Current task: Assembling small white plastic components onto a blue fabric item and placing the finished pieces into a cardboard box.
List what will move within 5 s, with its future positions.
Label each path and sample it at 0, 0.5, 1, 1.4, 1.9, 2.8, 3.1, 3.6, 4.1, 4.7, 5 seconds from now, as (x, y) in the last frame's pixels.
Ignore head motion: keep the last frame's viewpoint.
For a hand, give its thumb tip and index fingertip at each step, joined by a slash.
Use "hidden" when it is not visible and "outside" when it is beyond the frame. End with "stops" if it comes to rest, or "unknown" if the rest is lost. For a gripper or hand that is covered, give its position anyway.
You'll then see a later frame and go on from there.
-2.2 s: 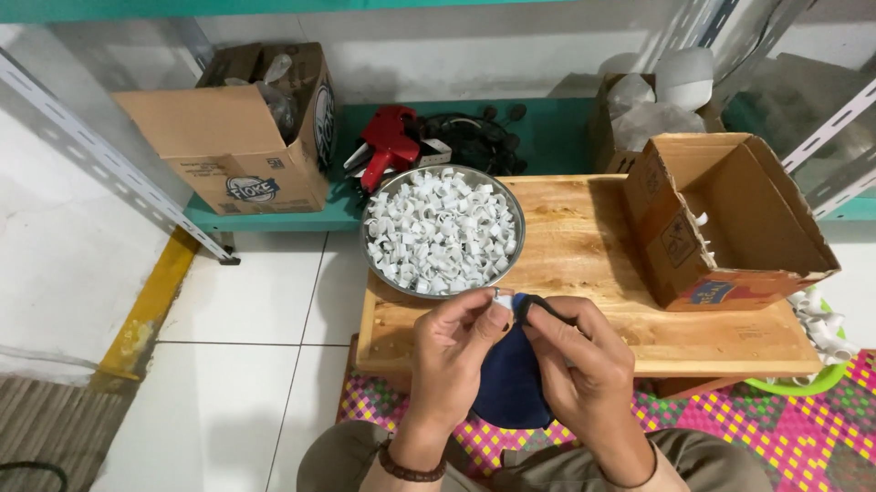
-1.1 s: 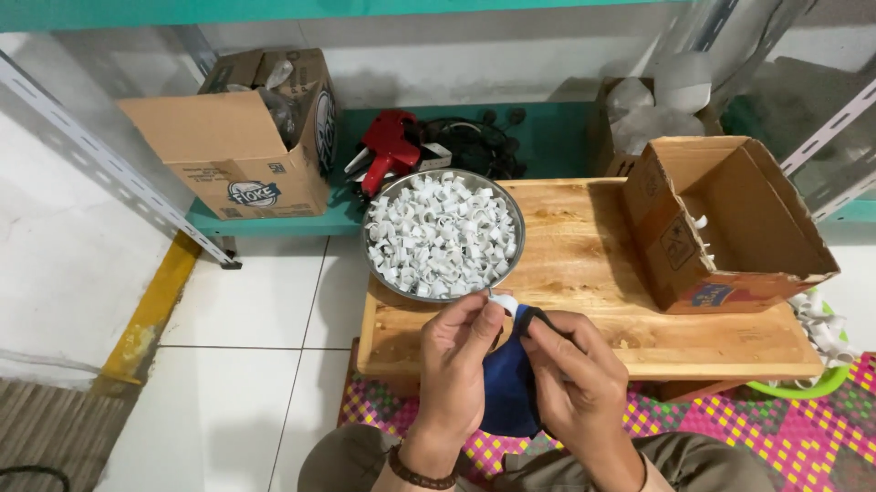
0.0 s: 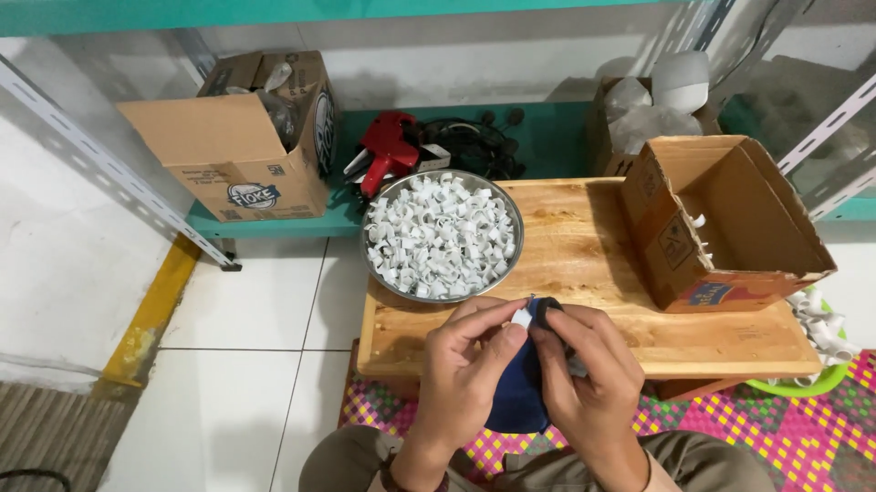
white plastic cable clip: (521, 317) (518, 322) (526, 321) (512, 323) (517, 325) (520, 334) (515, 331) (514, 323) (511, 328) (521, 338) (520, 338)
left hand: (522, 336)/(530, 308) (519, 343)/(525, 314) (529, 340)/(523, 310) (523, 343)/(515, 321) (521, 347)/(516, 318) (521, 353)/(517, 332) (515, 350)/(514, 331) (526, 346)/(523, 308) (516, 349)/(516, 319) (520, 359)/(513, 304) (517, 357)/(518, 307)
right hand: (541, 334)/(546, 314) (534, 341)/(544, 323) (547, 335)/(550, 314) (541, 342)/(540, 328) (550, 347)/(549, 331) (547, 360)/(544, 339) (546, 362)/(545, 340) (534, 356)/(542, 333) (535, 362)/(531, 340) (550, 351)/(538, 331) (554, 351)/(539, 331)

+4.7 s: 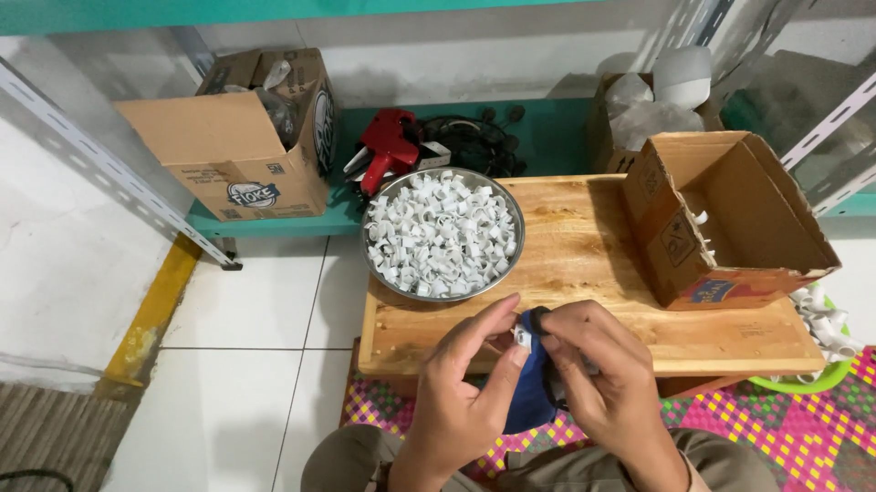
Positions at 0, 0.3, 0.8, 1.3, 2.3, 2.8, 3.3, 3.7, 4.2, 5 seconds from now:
blue and grey cloth: (531, 387) (530, 386) (526, 384) (527, 389) (533, 416) (537, 407) stops
left hand: (521, 357)/(514, 301) (518, 355)/(519, 305) (513, 341)/(525, 307) (522, 354)/(523, 314) (513, 344)/(519, 323) (517, 347)/(522, 327) (518, 346)/(520, 323) (527, 351)/(522, 319) (499, 329)/(510, 306) (522, 345)/(529, 316)
right hand: (551, 348)/(539, 328) (556, 349)/(540, 329) (546, 347)/(548, 324) (553, 347)/(548, 328) (535, 373)/(529, 341) (525, 365)/(522, 337) (525, 356)/(529, 334) (529, 354)/(536, 339) (540, 362)/(546, 340) (542, 361)/(541, 340)

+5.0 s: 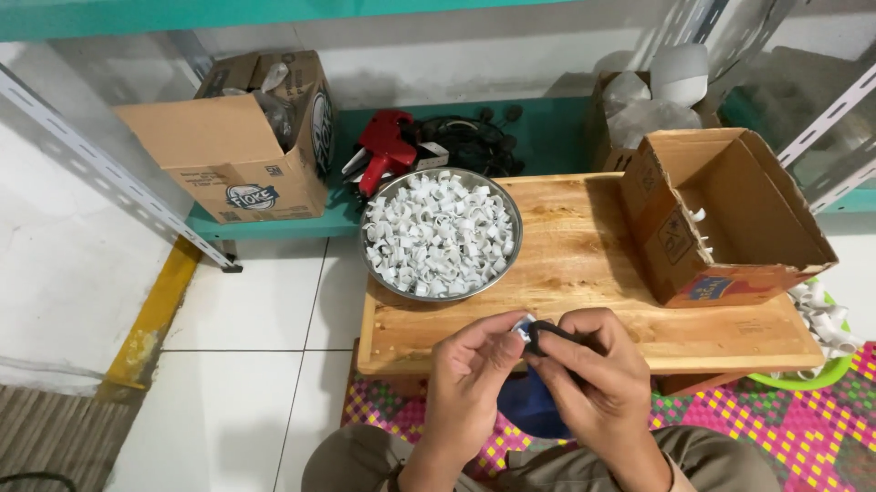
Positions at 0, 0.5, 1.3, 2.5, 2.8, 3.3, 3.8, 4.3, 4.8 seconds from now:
blue and grey cloth: (532, 402) (529, 398) (531, 399) (683, 351) (676, 354) (646, 347) (585, 353) (574, 354) (559, 357)
white plastic cable clip: (523, 327) (522, 327) (520, 330) (717, 215) (725, 225) hidden hidden hidden hidden
left hand: (521, 345)/(529, 316) (518, 337)/(527, 316) (520, 342)/(525, 318) (727, 227)/(709, 215) (719, 238)/(721, 214) (644, 258)/(649, 245) (464, 266)/(463, 255) (454, 269)/(459, 264) (477, 263)/(473, 256)
right hand: (541, 361)/(540, 340) (529, 350)/(537, 334) (524, 351)/(528, 329) (748, 239)/(755, 231) (744, 245)/(754, 239) (658, 255)/(670, 242) (509, 269)/(510, 258) (492, 278)/(495, 265) (500, 276)/(505, 265)

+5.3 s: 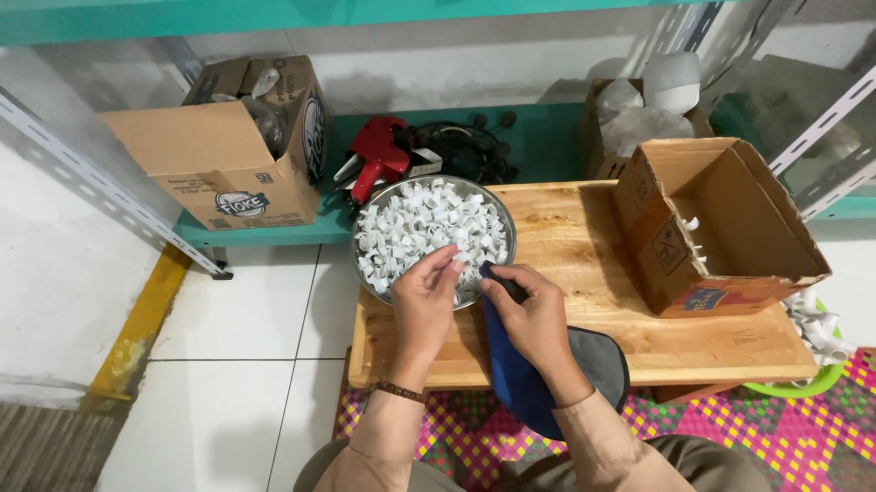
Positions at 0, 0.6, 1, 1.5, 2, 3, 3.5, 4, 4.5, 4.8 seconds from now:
blue and grey cloth: (547, 369) (523, 380) (520, 398) (516, 404) (519, 403) (525, 401) (527, 402) stops
white plastic cable clip: (460, 258) (488, 289) (501, 326) (506, 337) (515, 328) (515, 323) (519, 324) (516, 325) (517, 329) (522, 342)
left hand: (459, 268)/(455, 249) (480, 301)/(483, 283) (496, 337)/(499, 314) (504, 345)/(509, 324) (506, 341)/(512, 324) (501, 332)/(512, 316) (502, 334)/(512, 317) (502, 333)/(517, 317) (506, 335)/(516, 320) (511, 342)/(523, 326)
right hand: (488, 287)/(492, 275) (502, 307)/(507, 290) (524, 355)/(526, 331) (528, 367)/(529, 343) (531, 372)/(537, 347) (535, 369)/(533, 360) (542, 365)/(538, 355) (545, 362)/(541, 350) (545, 362)/(539, 343) (525, 384)/(542, 334)

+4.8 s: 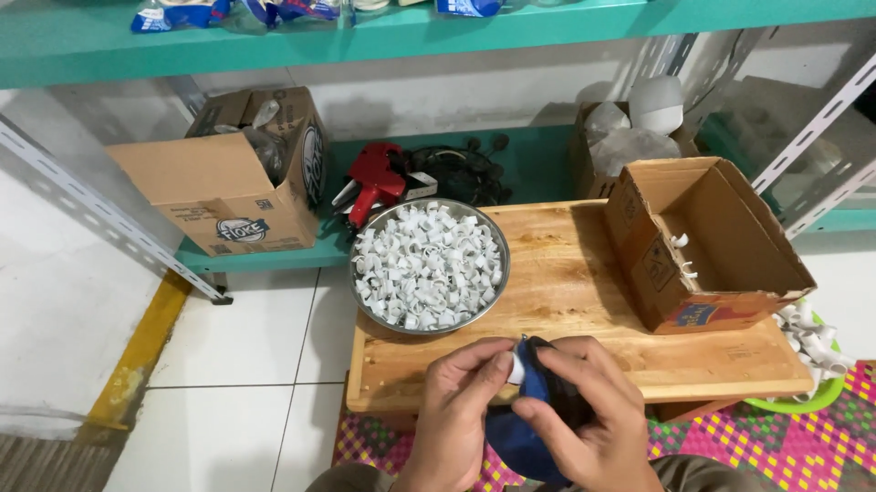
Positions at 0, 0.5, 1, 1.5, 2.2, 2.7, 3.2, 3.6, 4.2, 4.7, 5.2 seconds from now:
left hand: (505, 367)/(517, 350) (512, 373)/(525, 350) (512, 371)/(528, 349) (512, 370)/(527, 351) (533, 391)/(530, 364) (523, 386)/(516, 362) (518, 391)/(518, 366) (521, 392)/(523, 374) (517, 393)/(520, 369) (518, 377)/(516, 346) (519, 383)/(522, 348)
right hand: (519, 409)/(534, 358) (538, 386)/(546, 362) (540, 383)/(546, 362) (531, 389)/(541, 365) (553, 379)/(559, 364) (550, 388)/(550, 369) (551, 389)/(547, 366) (547, 398)/(544, 380) (541, 394)/(544, 377) (545, 396)/(552, 376) (545, 406)/(539, 390)

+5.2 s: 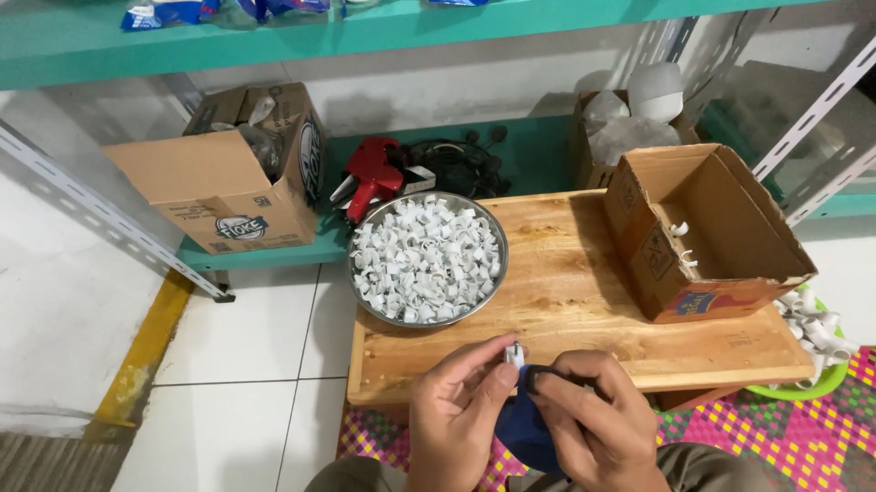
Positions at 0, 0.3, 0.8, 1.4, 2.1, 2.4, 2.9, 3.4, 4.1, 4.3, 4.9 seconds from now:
white plastic cable clip: (515, 355) (518, 367) (517, 374) (520, 369) (523, 361) (526, 360) (522, 359) (524, 360) (522, 359) (521, 355) (516, 352)
left hand: (515, 376)/(518, 341) (514, 381)/(523, 355) (512, 380)/(520, 341) (520, 390)/(528, 355) (523, 386)/(522, 352) (520, 381)/(528, 351) (524, 381)/(522, 357) (519, 379)/(520, 359) (522, 378)/(522, 352) (521, 374)/(523, 349) (520, 375)/(518, 342)
right hand: (542, 398)/(535, 383) (551, 391)/(542, 379) (538, 387)/(537, 366) (542, 377)/(546, 360) (539, 394)/(546, 372) (547, 393)/(545, 374) (546, 395)/(536, 366) (537, 405)/(526, 372) (521, 383)/(521, 362) stops

